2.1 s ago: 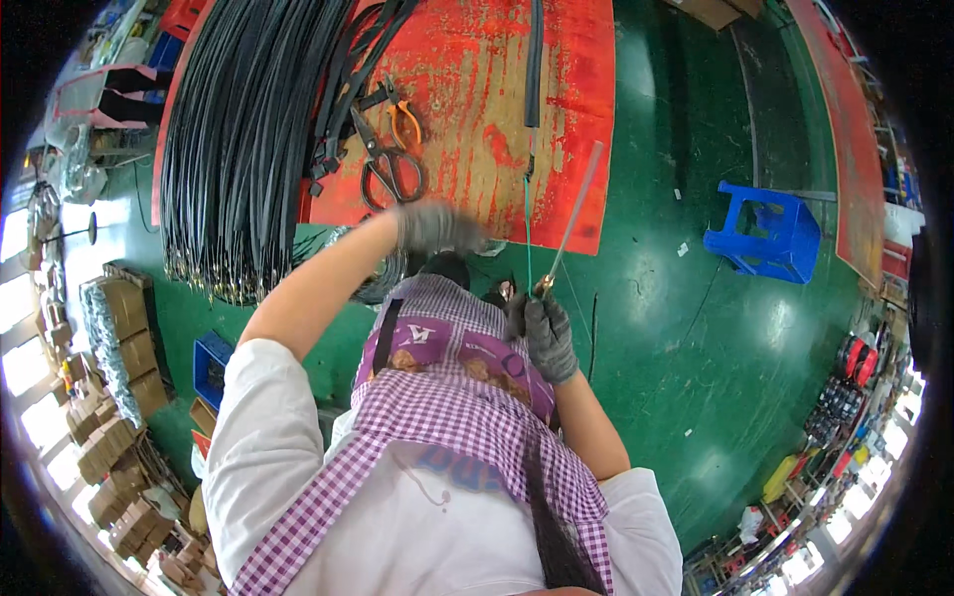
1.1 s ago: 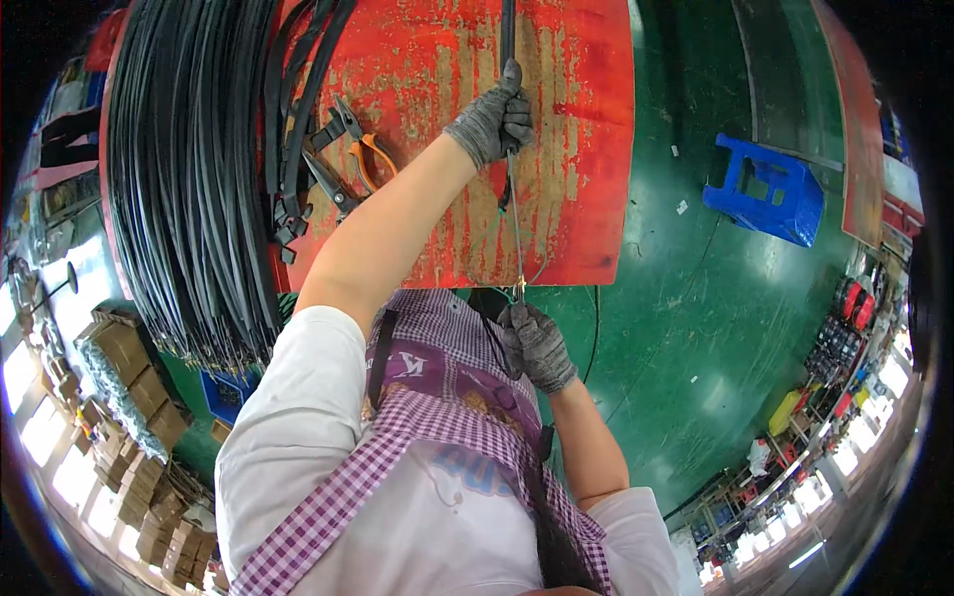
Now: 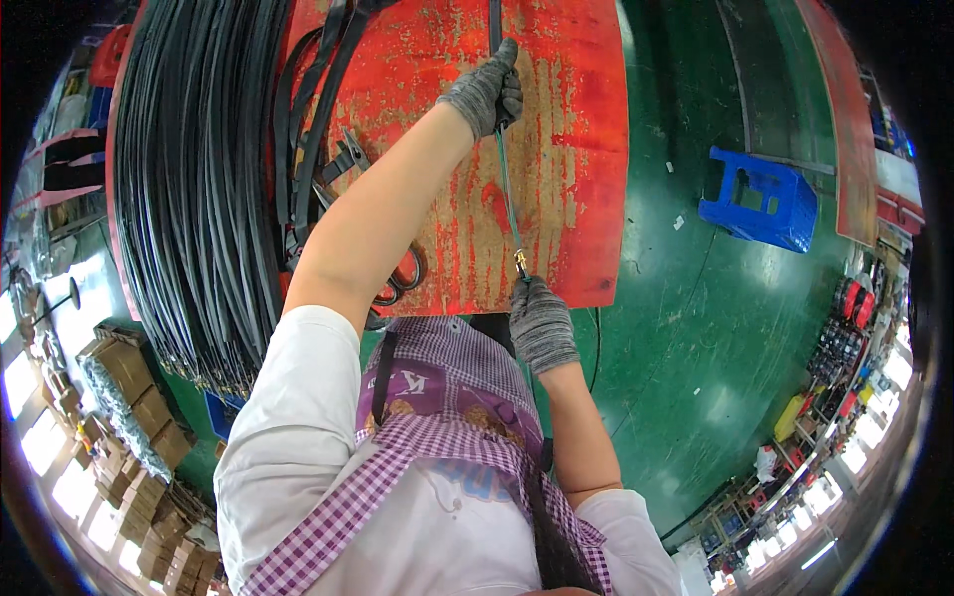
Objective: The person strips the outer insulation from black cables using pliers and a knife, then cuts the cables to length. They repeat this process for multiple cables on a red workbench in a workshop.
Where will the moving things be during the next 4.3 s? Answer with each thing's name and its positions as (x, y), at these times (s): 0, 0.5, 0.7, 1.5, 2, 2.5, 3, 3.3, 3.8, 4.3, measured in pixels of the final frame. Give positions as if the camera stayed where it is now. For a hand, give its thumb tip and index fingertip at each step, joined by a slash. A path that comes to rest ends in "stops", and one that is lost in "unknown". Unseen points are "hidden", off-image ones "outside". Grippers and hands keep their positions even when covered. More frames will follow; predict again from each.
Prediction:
long flat black sleeve: (495, 30) (494, 27) (495, 20) (488, 6) outside outside outside outside outside (481, 26)
black cable with gold connector: (520, 267) (523, 285) (544, 280) (531, 263) (525, 249) (531, 249) (534, 250) (534, 249) (517, 214) (494, 165)
thin green pull wire: (508, 197) (507, 202) (519, 198) (511, 191) (506, 170) (516, 170) (518, 169) (517, 168) (514, 171) hidden
left hand: (511, 45)/(503, 73) (495, 34)/(500, 60) (496, 13)/(498, 42) (514, 36)/(502, 64) (506, 9)/(492, 43) (509, 13)/(503, 44) (509, 15)/(501, 45) (508, 15)/(500, 46) (504, 42)/(501, 73) (493, 76)/(491, 106)
right hand: (521, 292)/(527, 292) (523, 315)/(509, 318) (524, 320)/(519, 322) (526, 285)/(516, 299) (519, 270)/(513, 287) (519, 280)/(534, 275) (528, 286)/(536, 269) (526, 288)/(533, 268) (514, 229)/(500, 248) (492, 169)/(480, 193)

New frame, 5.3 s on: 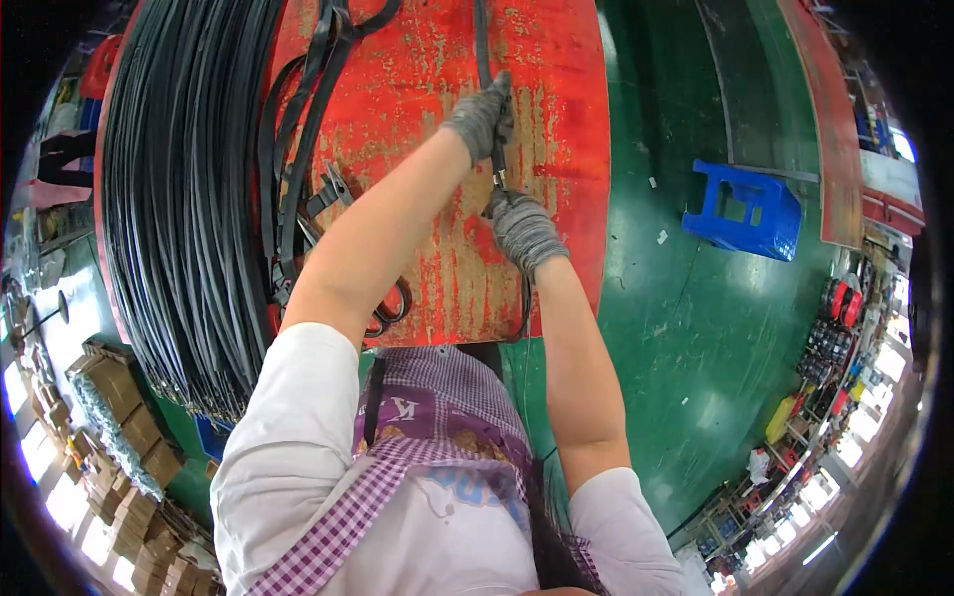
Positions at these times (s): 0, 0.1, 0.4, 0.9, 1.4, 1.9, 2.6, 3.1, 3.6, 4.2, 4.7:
orange-handled pliers: (343, 191) (343, 191) (343, 191) (343, 191) (343, 191) (343, 191) (343, 191) (336, 211) (492, 351) (508, 293) (504, 276)
long flat black sleeve: (483, 52) (487, 52) (496, 37) (483, 45) (498, 93) (503, 63) (490, 85) (489, 79) (491, 117) stops
black cable with gold connector: (499, 185) (503, 181) (510, 264) (500, 212) (517, 231) (509, 296) (513, 239) (502, 234) (508, 308) (506, 341) (510, 324)
left hand: (501, 75)/(504, 101) (513, 86)/(512, 110) (530, 79)/(525, 108) (506, 71)/(508, 91) (529, 203)/(519, 200) (512, 68)/(519, 92) (516, 137)/(530, 153) (516, 231)/(519, 224) (511, 245)/(508, 218) (511, 249)/(505, 208) (507, 295)/(497, 270)
right hand: (495, 193)/(496, 207) (498, 192)/(505, 202) (497, 156)/(496, 164) (499, 249)/(491, 245) (501, 231)/(505, 239) (511, 236)/(496, 246) (509, 257)/(512, 251) (365, 211)/(390, 200) (536, 337)/(548, 292) (521, 281)/(503, 277) (519, 260)/(516, 264)

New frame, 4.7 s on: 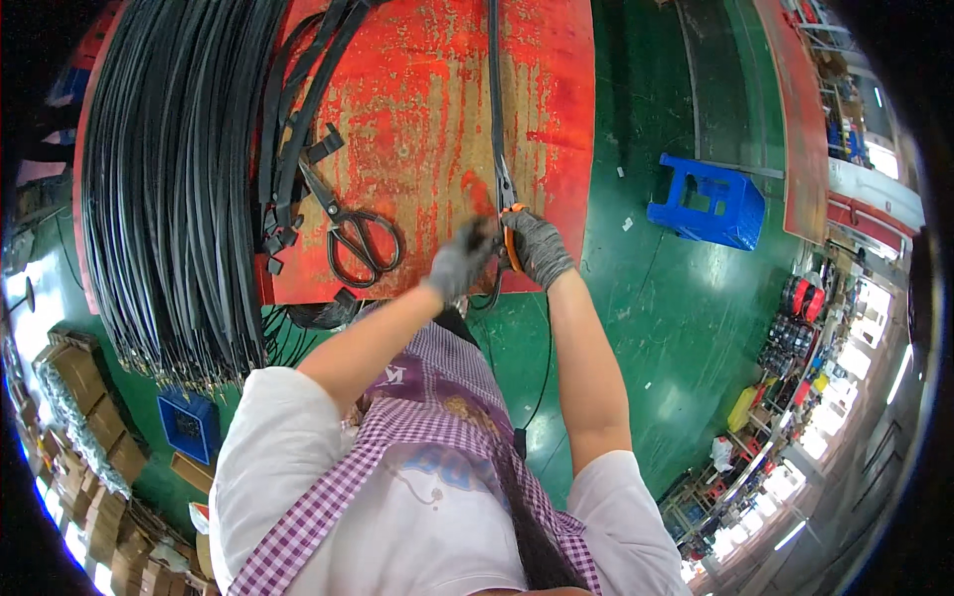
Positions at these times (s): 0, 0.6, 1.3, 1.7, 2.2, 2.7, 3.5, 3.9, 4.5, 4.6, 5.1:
orange-handled pliers: (510, 213) (516, 280) (511, 282) (505, 277) (489, 263) (486, 267) (495, 268) (494, 261) (497, 263) (484, 261) (494, 266)
long flat black sleeve: (495, 86) (520, 166) (520, 180) (514, 161) (515, 28) (521, 44) (524, 49) (526, 41) (528, 45) (502, 31) (525, 43)
black cable with gold connector: (493, 283) (479, 301) (489, 300) (478, 306) (464, 305) (447, 302) (465, 324) (462, 318) (475, 293) (461, 279) (462, 314)
left hand: (492, 254)/(481, 231) (473, 335)/(460, 329) (486, 345)/(474, 338) (473, 359)/(464, 357) (474, 347)/(473, 344) (450, 344)/(439, 345) (479, 374)/(475, 373) (466, 372)/(470, 366) (483, 314)/(473, 307) (477, 310)/(473, 302) (461, 384)/(468, 374)
right hand: (509, 215)/(504, 220) (512, 272)/(507, 281) (503, 279)/(501, 288) (497, 280)/(497, 285) (478, 271)/(476, 271) (474, 278)/(479, 268) (483, 271)/(485, 273) stops

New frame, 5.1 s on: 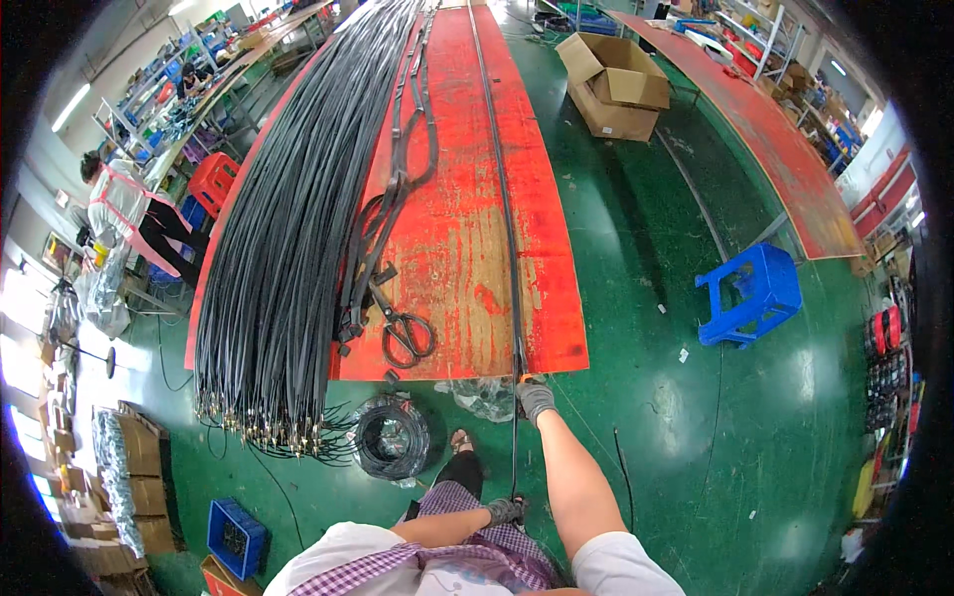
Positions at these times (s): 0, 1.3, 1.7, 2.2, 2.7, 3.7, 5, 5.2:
long flat black sleeve: (507, 198) (507, 194) (508, 196) (505, 194) (506, 191) (516, 191) (516, 264) (519, 268)
black cable with gold connector: (514, 444) (513, 441) (512, 434) (515, 432) (519, 412) (515, 401) (507, 404) (512, 409)
left hand: (515, 512)/(523, 504) (507, 510)/(500, 503) (512, 493)/(506, 483) (515, 495)/(514, 492) (523, 440)/(522, 438) (507, 432)/(504, 427) (503, 443)/(505, 436) (503, 463)/(503, 460)

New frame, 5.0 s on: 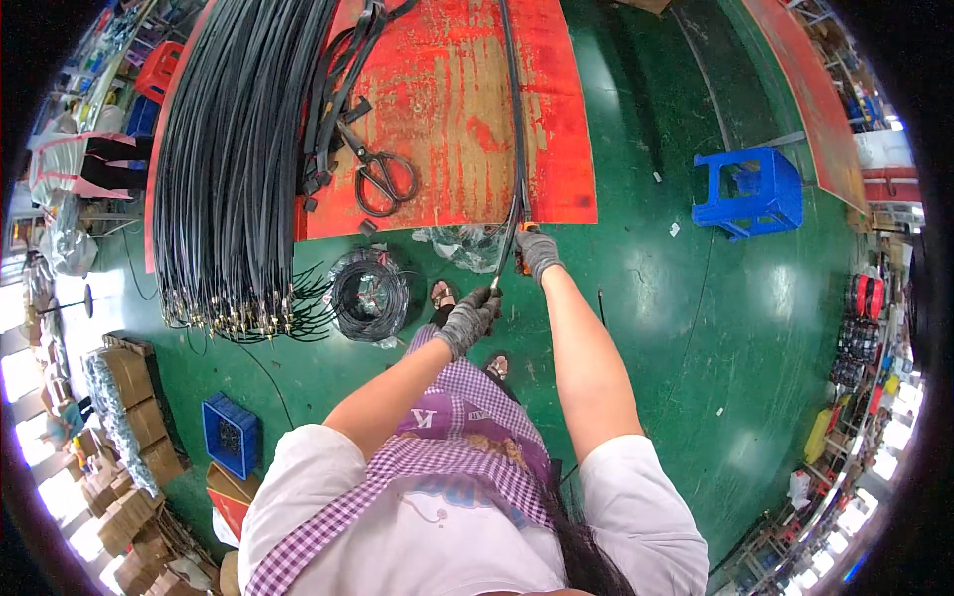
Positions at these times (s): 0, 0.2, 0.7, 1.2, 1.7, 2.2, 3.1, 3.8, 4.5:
orange-handled pliers: (526, 228) (529, 230) (528, 229) (527, 225) (515, 150) (531, 134) (531, 129) (533, 156) (521, 145)
long flat black sleeve: (517, 101) (524, 103) (519, 103) (471, 50) outside outside outside outside outside
black cable with gold connector: (504, 256) (509, 262) (501, 245) (513, 233) (495, 208) (508, 133) (515, 126) (522, 159) (510, 144)
left hand: (499, 302)/(501, 294) (498, 325)/(498, 321) (489, 277)/(488, 272) (522, 188)/(518, 192) (500, 138)/(512, 143) (509, 134)/(508, 146) (523, 126)/(525, 133) (529, 157)/(530, 164) (529, 149)/(533, 152)
right hand: (517, 230)/(521, 243) (517, 232)/(518, 245) (517, 235)/(519, 244) (519, 232)/(518, 237) (514, 162)/(509, 165) (524, 143)/(528, 151) (534, 138)/(537, 146) (534, 166)/(533, 169) (522, 149)/(525, 161)

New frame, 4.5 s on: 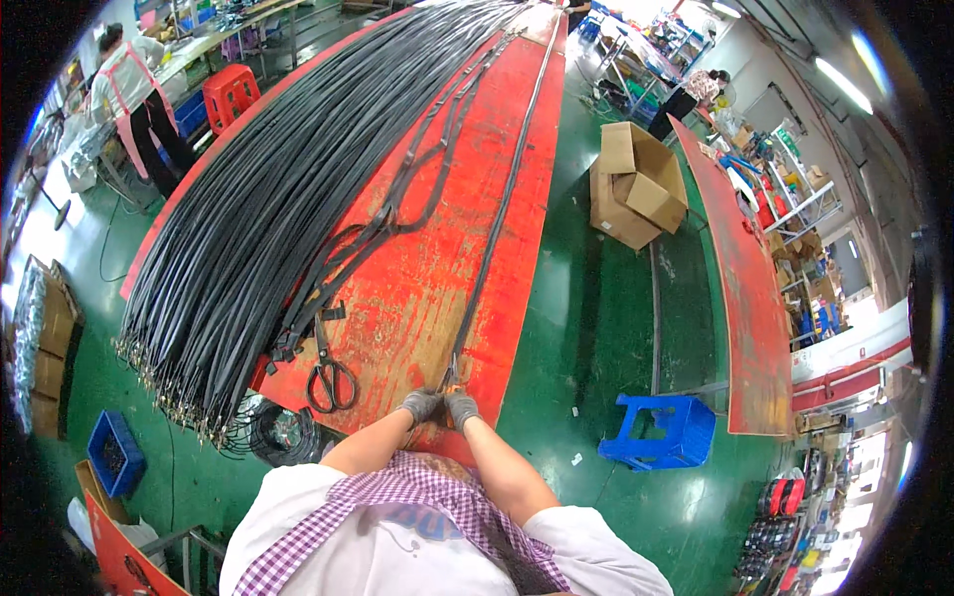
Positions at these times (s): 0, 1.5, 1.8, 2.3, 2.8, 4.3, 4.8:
orange-handled pliers: (452, 387) (428, 345) (417, 354) stops
large black scissors: (328, 372) (328, 372) (330, 364) (438, 450) (429, 454) (432, 461) (426, 462)
long flat black sleeve: (504, 201) (361, 289) (361, 289) (383, 347) (403, 419) (380, 412) (380, 410)
black cable with gold connector: (441, 387) (464, 396) (453, 430) (426, 445) (415, 456) (420, 473) (414, 483)
left hand: (454, 398)/(456, 399) (439, 444)/(440, 441) (436, 484)/(444, 477) (404, 490)/(402, 482) (402, 503)/(403, 499) (418, 509)/(421, 500) (413, 502)/(416, 499)
right hand: (450, 393)/(450, 400) (390, 368)/(411, 352) (339, 393)/(356, 364) (435, 448)/(436, 449) (423, 445)/(421, 461) (426, 449)/(426, 468) (427, 448)/(420, 470)

